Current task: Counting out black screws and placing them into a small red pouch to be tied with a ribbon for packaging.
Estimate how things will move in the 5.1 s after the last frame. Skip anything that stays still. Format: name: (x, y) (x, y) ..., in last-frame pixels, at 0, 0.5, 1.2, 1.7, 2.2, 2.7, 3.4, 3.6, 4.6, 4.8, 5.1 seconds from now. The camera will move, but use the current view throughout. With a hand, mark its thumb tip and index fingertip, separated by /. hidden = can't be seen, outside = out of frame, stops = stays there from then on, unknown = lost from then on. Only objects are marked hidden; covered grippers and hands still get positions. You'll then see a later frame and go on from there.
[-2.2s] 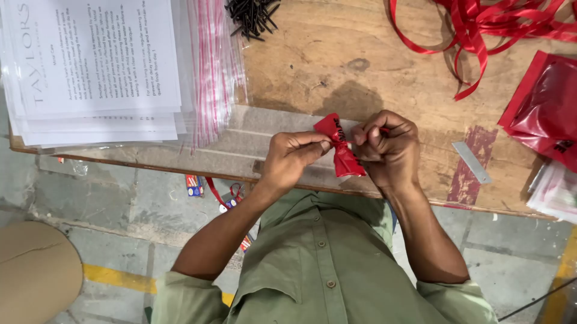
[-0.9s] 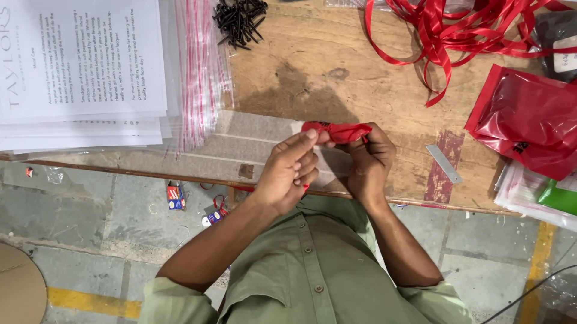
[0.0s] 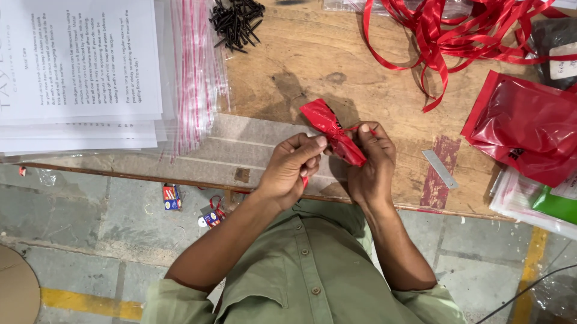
small red plastic pouch: (334, 132) (350, 152) (336, 116) (326, 122) (337, 134) (332, 130) (329, 129) (326, 133) (325, 123) (323, 134) (323, 133)
long red satin ribbon: (345, 131) (346, 154) (342, 136) (332, 130) (338, 134) (336, 125) (332, 122) (326, 125) (330, 131) (334, 133) (328, 132)
left hand: (320, 142)/(312, 149) (330, 156)/(337, 154) (318, 139)/(327, 141) (327, 118)/(335, 123) (336, 118)/(340, 127) (331, 124)/(335, 127) (333, 129)/(330, 123) (325, 133)/(325, 124) (321, 131)/(326, 132) stops
right hand: (369, 127)/(355, 130) (364, 131)/(351, 136) (348, 146)/(349, 143) (339, 153)/(335, 135) (344, 132)/(345, 126) (349, 129)/(349, 124) (335, 118)/(330, 110) (326, 122)/(324, 113) (335, 145)/(338, 130) (349, 128)/(345, 125) (332, 148)/(334, 122)

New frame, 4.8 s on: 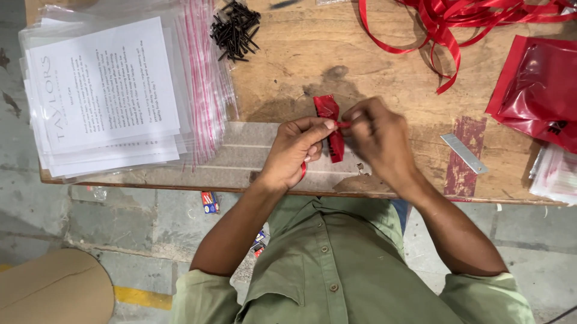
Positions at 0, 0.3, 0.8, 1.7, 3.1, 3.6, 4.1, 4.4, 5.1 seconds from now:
small red plastic pouch: (331, 128) (326, 127) (335, 128) (313, 135) (345, 137) (361, 134) (349, 139) (349, 134) (316, 132)
long red satin ribbon: (342, 125) (334, 125) (338, 126) (326, 126) (330, 136) (332, 136) (330, 143) (337, 131) (327, 128)
left hand: (328, 126)/(333, 126) (325, 124)/(331, 125) (324, 126)/(328, 124) (314, 124)/(325, 126) (325, 135)/(325, 125) (326, 133)/(326, 126) (328, 135)/(334, 129) (334, 139)/(338, 129) (322, 140)/(323, 129)
right hand: (356, 118)/(353, 116) (338, 140)/(336, 114) (359, 128)/(352, 120) (349, 148)/(340, 136) (339, 126)/(332, 122) (361, 131)/(349, 112) (346, 149)/(346, 132) (341, 144)/(346, 130) (347, 127)/(358, 118)

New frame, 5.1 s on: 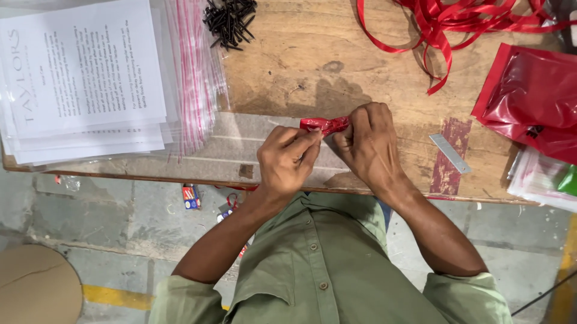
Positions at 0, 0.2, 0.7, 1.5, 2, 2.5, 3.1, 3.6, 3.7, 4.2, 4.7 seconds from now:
small red plastic pouch: (325, 125) (324, 129) (334, 73) (331, 159) stops
long red satin ribbon: (323, 130) (316, 129) (313, 118) (313, 141) (295, 126) (338, 163) (309, 166) (299, 170) (296, 164) (298, 171) (308, 169)
flat metal cutter blade: (449, 153) (449, 153) (449, 153) (449, 152) (420, 165) (326, 190) (298, 255) (330, 255) (333, 255) (333, 242) (336, 238)
left hand: (317, 141)/(319, 130) (310, 142)/(313, 130) (285, 172)/(282, 159) (302, 195)/(306, 182) (274, 218)/(275, 204) (326, 265)/(332, 244) (312, 262)/(315, 217) (324, 260)/(331, 234) (323, 254)/(325, 236) (319, 244)/(314, 232) (327, 248)/(323, 241)
right hand: (341, 131)/(353, 122) (333, 135)/(346, 122) (358, 71)/(359, 57) (439, 171)/(469, 146) (444, 179)/(443, 164) (344, 210)/(343, 203) (321, 261)/(323, 256) (339, 255)/(350, 263) (342, 251)/(355, 258) (346, 236)/(358, 246) (342, 229)/(351, 237)

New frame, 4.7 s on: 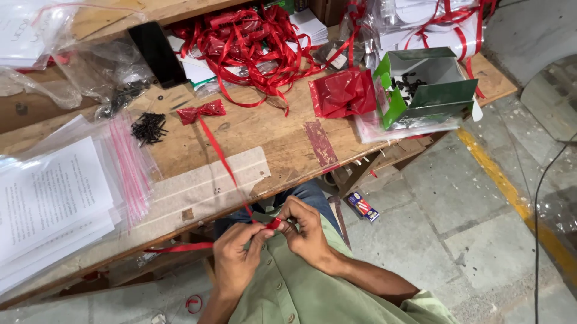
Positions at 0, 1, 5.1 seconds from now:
long red satin ribbon: (233, 178) (225, 199) hidden
flat metal cutter blade: (274, 224) (299, 198) (319, 147)
left hand: (269, 230)/(263, 225) (260, 227)/(254, 223) (276, 76)/(288, 107)
right hand: (279, 222)/(284, 220) (307, 201)/(315, 203) unknown

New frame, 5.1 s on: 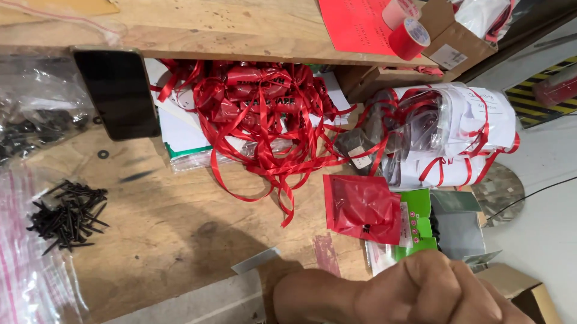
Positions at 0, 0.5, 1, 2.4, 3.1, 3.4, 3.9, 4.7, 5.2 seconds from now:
pile of black screws: (68, 215) (68, 215) (68, 215) (68, 215) (62, 218) (82, 195) (46, 217) (72, 209) (49, 218)
left hand: (447, 309)/(415, 312) outside outside outside outside/(139, 295) (113, 204)/(81, 169) (91, 204)/(62, 179) (81, 215)/(69, 186) (76, 214)/(61, 187)

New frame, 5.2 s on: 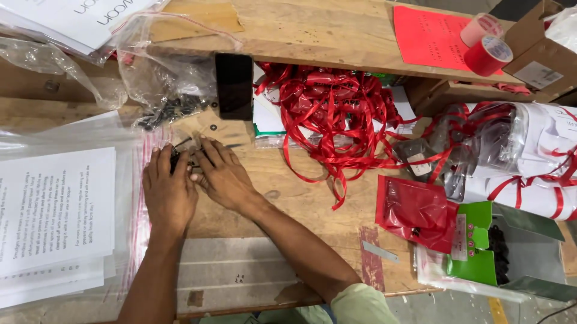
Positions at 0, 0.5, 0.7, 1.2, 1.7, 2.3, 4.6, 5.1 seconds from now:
right hand: (196, 175)/(196, 150) (203, 175)/(197, 152) (198, 180)/(191, 156) (197, 178)/(190, 152) (199, 178)/(191, 153) (200, 178)/(191, 152) (205, 185)/(202, 163) (206, 183)/(201, 161)

